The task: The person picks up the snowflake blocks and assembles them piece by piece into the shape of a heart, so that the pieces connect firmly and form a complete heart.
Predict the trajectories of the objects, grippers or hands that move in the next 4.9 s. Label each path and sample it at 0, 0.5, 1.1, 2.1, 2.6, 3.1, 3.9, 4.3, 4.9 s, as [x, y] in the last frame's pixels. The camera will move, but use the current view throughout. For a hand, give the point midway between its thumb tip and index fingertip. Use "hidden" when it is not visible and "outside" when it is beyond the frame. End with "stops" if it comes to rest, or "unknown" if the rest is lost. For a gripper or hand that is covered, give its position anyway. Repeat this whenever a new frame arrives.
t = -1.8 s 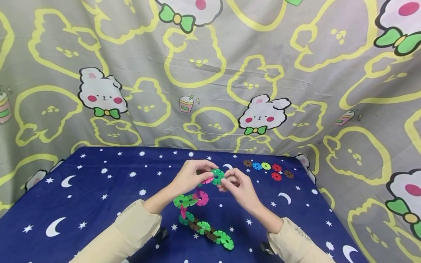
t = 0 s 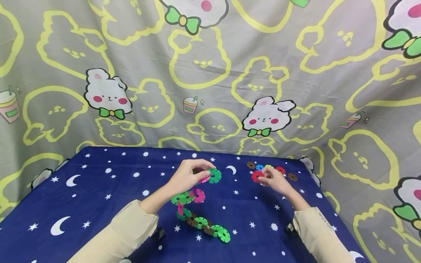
chain of linked snowflake blocks: [189, 205] [190, 203] [195, 199] [200, 204] [199, 202] [200, 203] [202, 205] stops
red snowflake block: [258, 177] [228, 180] [226, 180] [222, 185] [222, 185] [221, 184] [223, 190] stops
left hand: [213, 172] [211, 170] [212, 170] [214, 178] [213, 173] [209, 174] [210, 176] [210, 173] [220, 188]
right hand: [262, 178] [231, 175] [227, 177] [223, 180] [224, 178] [224, 181] [223, 183] [223, 185] [220, 188]

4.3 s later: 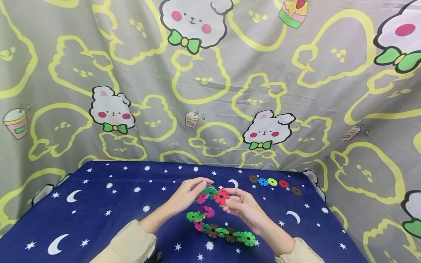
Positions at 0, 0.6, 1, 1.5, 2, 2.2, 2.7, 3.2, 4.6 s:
red snowflake block: [222, 197] [219, 199] [217, 199] [214, 200] stops
blue snowflake block: [263, 182] [263, 182] [263, 182] [263, 182] [263, 182] [263, 184] [263, 190] [245, 183] [220, 194]
left hand: [211, 185] [222, 200] [220, 202] [217, 203] [218, 203] [217, 203] [217, 202] [215, 199] [218, 202]
right hand: [225, 198] [222, 200] [233, 195] [261, 194] [263, 189] [263, 192] [265, 193] [248, 187] [223, 200]

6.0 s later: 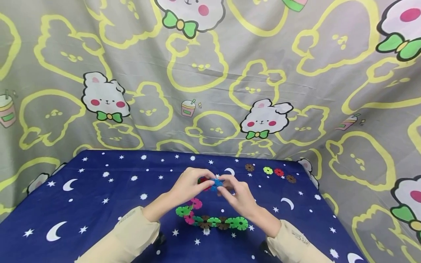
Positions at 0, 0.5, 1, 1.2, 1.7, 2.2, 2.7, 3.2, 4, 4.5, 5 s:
blue snowflake block: [216, 183] [210, 183] [210, 185] [208, 185] [208, 186] [209, 185] [211, 185] [213, 184] [210, 179] [206, 183] [203, 184]
brown snowflake block: [249, 167] [249, 167] [249, 167] [249, 169] [248, 176] [239, 178] [224, 185] [222, 188] [220, 181] [214, 184] [212, 185]
left hand: [215, 182] [209, 181] [209, 183] [208, 184] [207, 184] [208, 184] [211, 183] [212, 184] [216, 182] [215, 188] [212, 190]
right hand: [217, 184] [246, 168] [247, 174] [246, 176] [249, 179] [239, 183] [224, 183] [220, 184] [222, 181] [244, 170] [266, 178]

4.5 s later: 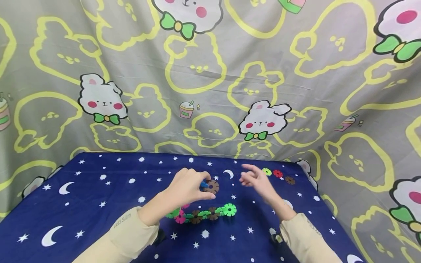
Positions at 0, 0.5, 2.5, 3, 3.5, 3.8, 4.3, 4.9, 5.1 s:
lime green snowflake block: [267, 172] [267, 172] [266, 186] [247, 179] [223, 191] [221, 192] [220, 190] [220, 184] [221, 185]
left hand: [213, 190] [211, 192] [210, 195] [211, 194] [214, 195] [214, 196] [214, 194] [220, 183] [220, 183]
right hand: [243, 172] [265, 180] [267, 187] [248, 182] [223, 191] [220, 192] [221, 189] [225, 185] [225, 187]

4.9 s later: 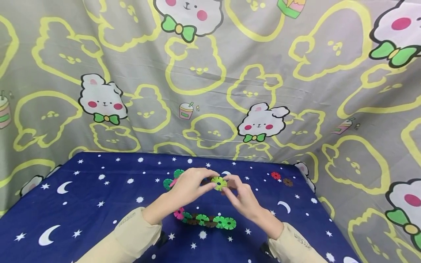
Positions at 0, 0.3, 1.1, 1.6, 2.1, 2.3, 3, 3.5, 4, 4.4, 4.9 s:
lime green snowflake block: [218, 183] [220, 185] [214, 185] [209, 186] [210, 186] [210, 186] [214, 185] [217, 187] [217, 187] [217, 187] [214, 188]
brown snowflake block: [287, 183] [287, 183] [285, 184] [284, 184] [272, 181] [266, 180] [228, 186] [227, 188] stops
left hand: [219, 183] [219, 184] [216, 184] [211, 185] [211, 185] [212, 184] [216, 183] [218, 186] [218, 185] [224, 189] [223, 192]
right hand: [223, 186] [223, 187] [277, 183] [281, 189] unknown

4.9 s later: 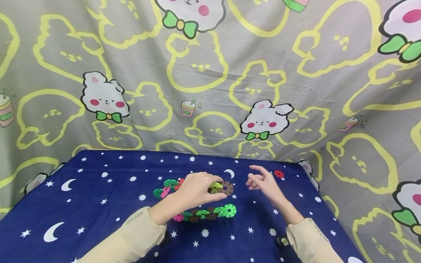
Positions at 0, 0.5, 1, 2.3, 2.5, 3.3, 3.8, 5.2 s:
chain of linked snowflake blocks: [187, 210] [186, 210] [186, 208] [187, 209] [186, 210] [186, 212] [187, 212] [215, 126]
red snowflake block: [180, 183] [178, 183] [177, 183] [177, 183] [176, 183] [178, 184] [179, 183] [249, 123]
lime green snowflake block: [216, 188] [213, 190] [211, 189] [212, 189] [211, 190] [213, 191] [214, 192] [259, 155]
brown snowflake block: [227, 188] [223, 191] [222, 191] [223, 191] [222, 192] [224, 193] [224, 195] [262, 165]
red snowflake block: [279, 174] [279, 174] [278, 172] [273, 185] [269, 191] [236, 196] [232, 197] [262, 183]
left hand: [225, 192] [221, 193] [221, 194] [221, 194] [220, 195] [222, 196] [222, 198] [203, 187]
right hand: [250, 173] [275, 186] [279, 182] [274, 188] [271, 194] [238, 195] [231, 198] [262, 170]

